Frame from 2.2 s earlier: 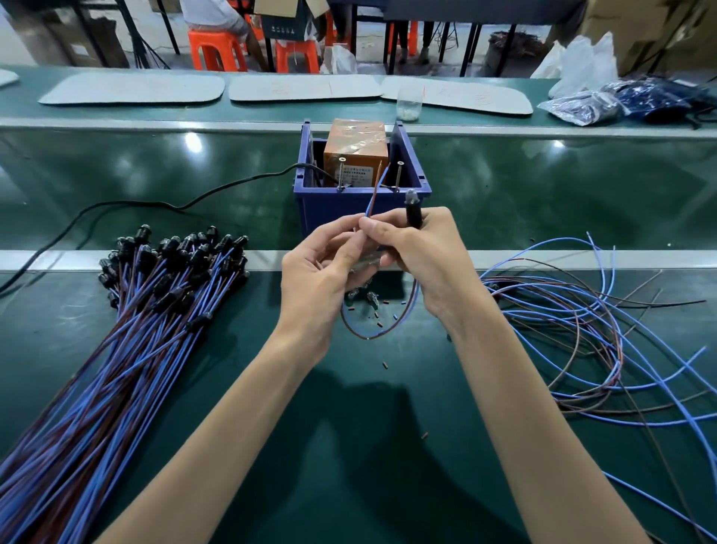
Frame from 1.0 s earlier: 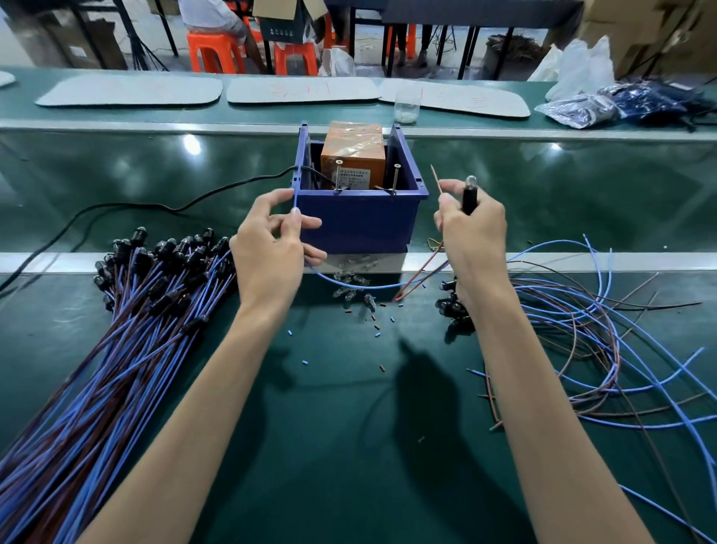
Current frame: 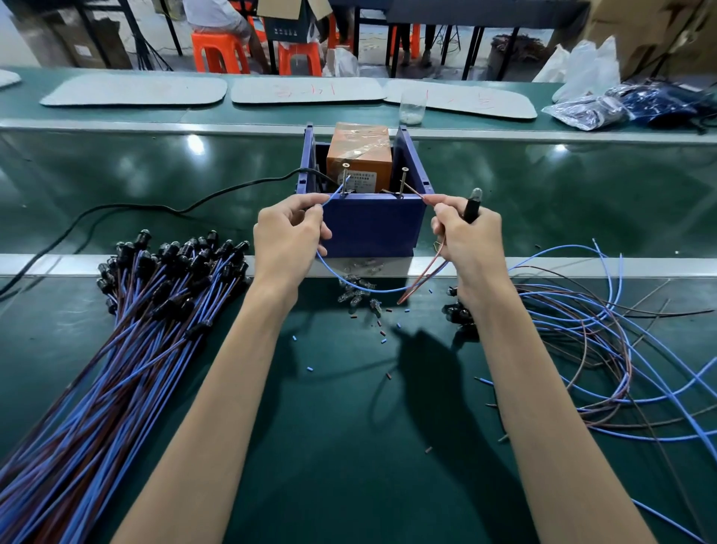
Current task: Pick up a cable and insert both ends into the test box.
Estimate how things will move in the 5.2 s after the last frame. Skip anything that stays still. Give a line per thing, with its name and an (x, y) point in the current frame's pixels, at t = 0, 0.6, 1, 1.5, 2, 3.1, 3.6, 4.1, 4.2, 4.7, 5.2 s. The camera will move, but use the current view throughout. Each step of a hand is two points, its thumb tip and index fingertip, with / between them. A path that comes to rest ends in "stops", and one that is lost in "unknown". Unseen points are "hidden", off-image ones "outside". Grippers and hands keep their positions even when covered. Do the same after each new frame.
blue and brown cable with black lamp socket: (403, 289) (403, 289) (402, 290) (403, 290) (403, 290) (429, 317) (628, 249) (614, 324) (619, 329) hidden hidden
blue and brown cable with black lamp socket: (118, 384) (118, 384) (118, 384) (118, 384) (118, 384) (118, 384) (118, 384) (118, 384) (118, 384) (139, 384) (139, 391)
left hand: (312, 207)/(331, 198) (300, 212)/(324, 203) (299, 212)/(320, 204) (304, 213)/(326, 205) (301, 215)/(324, 205) (356, 248)/(371, 233) unknown
right hand: (440, 208)/(421, 200) (441, 212)/(420, 203) (439, 211)/(435, 218) (440, 213)/(420, 206) (436, 213)/(433, 219) (468, 183)/(449, 192) (494, 193)/(459, 143) (481, 263)/(436, 270) (483, 275)/(449, 278) (483, 255)/(454, 254) (333, 292)/(321, 299)

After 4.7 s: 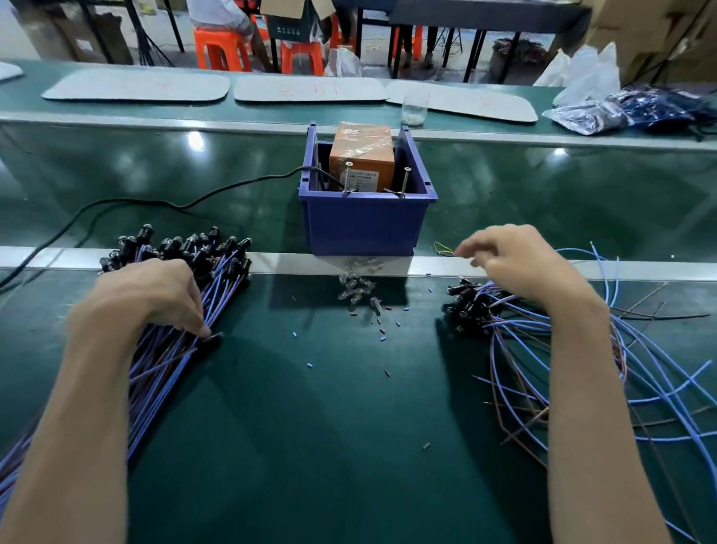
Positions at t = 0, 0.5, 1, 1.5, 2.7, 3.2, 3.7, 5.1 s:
blue and brown cable with black lamp socket: (140, 376) (140, 383) (165, 331) (252, 284) (415, 340) (413, 343) (402, 347) (388, 352)
left hand: (210, 334)/(194, 327) (232, 355)/(210, 337) (290, 275)/(287, 271) (380, 219)/(383, 289) (365, 228)/(394, 266) (388, 257)/(410, 279) (374, 237)/(385, 252) (378, 253)/(377, 276)
right hand: (483, 254)/(453, 253) (334, 288)/(321, 295) (288, 290)/(281, 293) (384, 174)/(361, 207) (414, 211)/(405, 214) (412, 217)/(415, 217) (388, 230)/(392, 234) (387, 252)/(395, 261)

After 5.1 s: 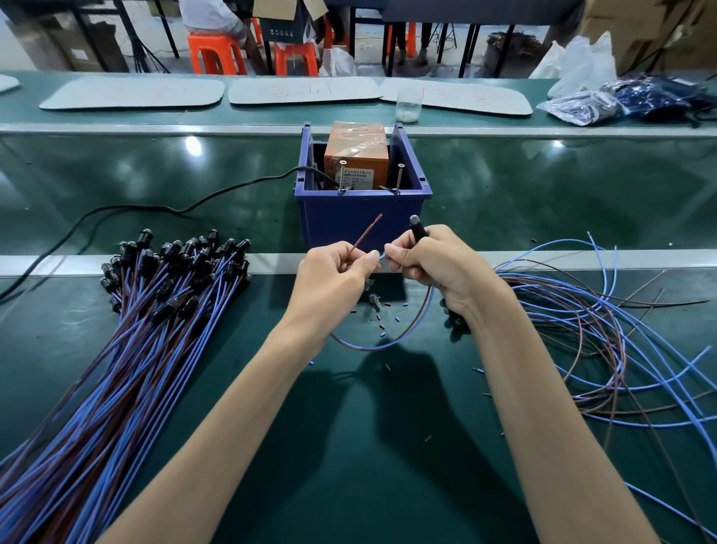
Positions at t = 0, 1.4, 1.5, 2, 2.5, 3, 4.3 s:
blue and brown cable with black lamp socket: (387, 345) (389, 341) (390, 344) (393, 346) (389, 345) (389, 309) (387, 328)
left hand: (375, 250)/(375, 272) (372, 263)/(365, 284) (374, 267)/(367, 288) (352, 240)/(354, 268) (359, 243)/(355, 268) (320, 226)/(317, 247) (321, 227)/(342, 222)
right hand: (384, 248)/(392, 257) (380, 229)/(379, 225) (374, 240)/(376, 241) (377, 240)/(383, 245) (381, 237)/(380, 246) (429, 220)/(425, 226) (386, 225)/(385, 233)

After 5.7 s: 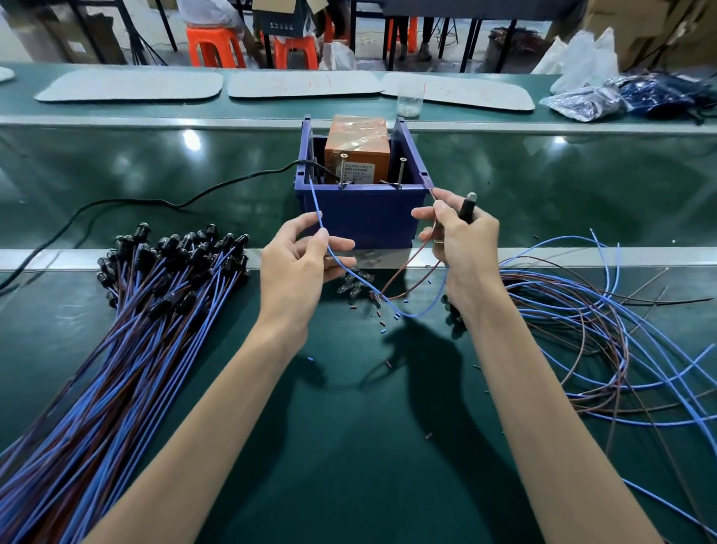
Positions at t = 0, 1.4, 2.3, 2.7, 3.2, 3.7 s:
blue and brown cable with black lamp socket: (398, 305) (413, 286) (421, 287) stops
left hand: (320, 230)/(325, 213) (302, 191)/(313, 184) (312, 198)/(324, 193) (313, 204)/(329, 197) stops

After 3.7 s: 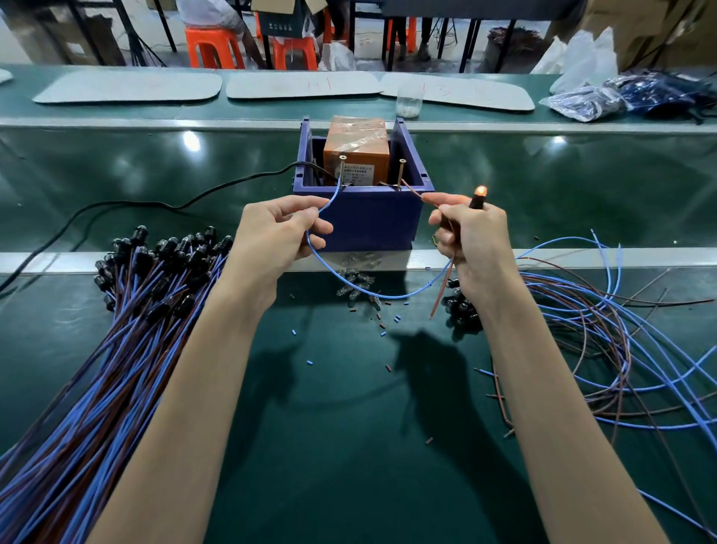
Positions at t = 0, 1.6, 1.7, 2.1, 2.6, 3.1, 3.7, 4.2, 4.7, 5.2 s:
blue and brown cable with black lamp socket: (422, 292) (438, 311) (454, 316) (619, 239) (618, 338) hidden hidden hidden hidden hidden
blue and brown cable with black lamp socket: hidden hidden hidden hidden hidden hidden hidden (116, 349) (204, 323) (253, 331)
left hand: (310, 210)/(329, 203) (355, 217)/(362, 204) (383, 234)/(402, 225) unknown
right hand: (440, 215)/(425, 201) (454, 182)/(453, 209) (470, 171)/(475, 197) (475, 180)/(431, 150) (490, 254)/(435, 272) (489, 278)/(447, 279) (485, 262)/(454, 255) (461, 239)/(434, 235) (354, 203)/(331, 230) (370, 191)/(357, 193)

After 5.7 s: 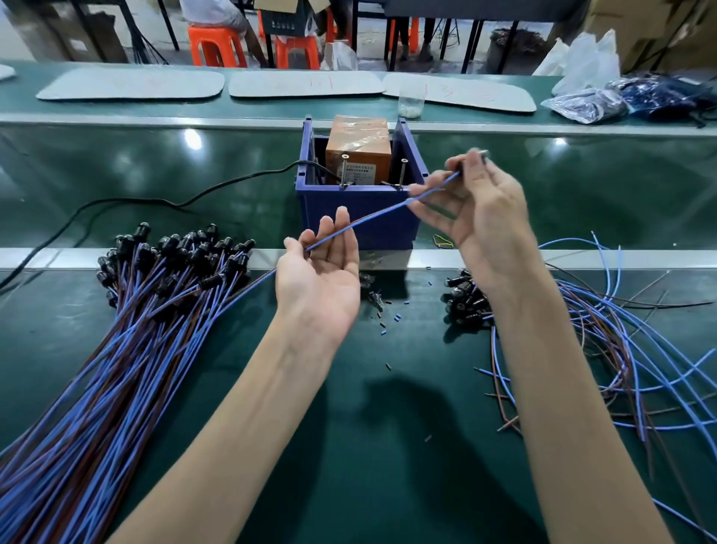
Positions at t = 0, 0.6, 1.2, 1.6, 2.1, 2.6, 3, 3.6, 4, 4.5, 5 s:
blue and brown cable with black lamp socket: (297, 256) (417, 297) (402, 322) (402, 322) (399, 316) (409, 300) (396, 333) (397, 317) (396, 317) (398, 316) (390, 309)
left hand: (289, 238)/(311, 228) (304, 208)/(326, 236) (393, 221)/(415, 239) (390, 212)/(409, 239) (382, 206)/(386, 234) (369, 204)/(376, 232) (342, 189)/(375, 234) (383, 219)/(398, 242) (382, 222)/(396, 247) (383, 226)/(392, 249) (377, 226)/(384, 255)
right hand: (466, 152)/(447, 168) (525, 140)/(540, 176) (400, 188)/(393, 190) (405, 185)/(417, 190) (398, 205)/(402, 205) (454, 182)/(453, 188) (398, 237)/(390, 221) (391, 205)/(395, 206) (393, 211)/(399, 215) (398, 213)/(403, 218) (391, 213)/(391, 221)

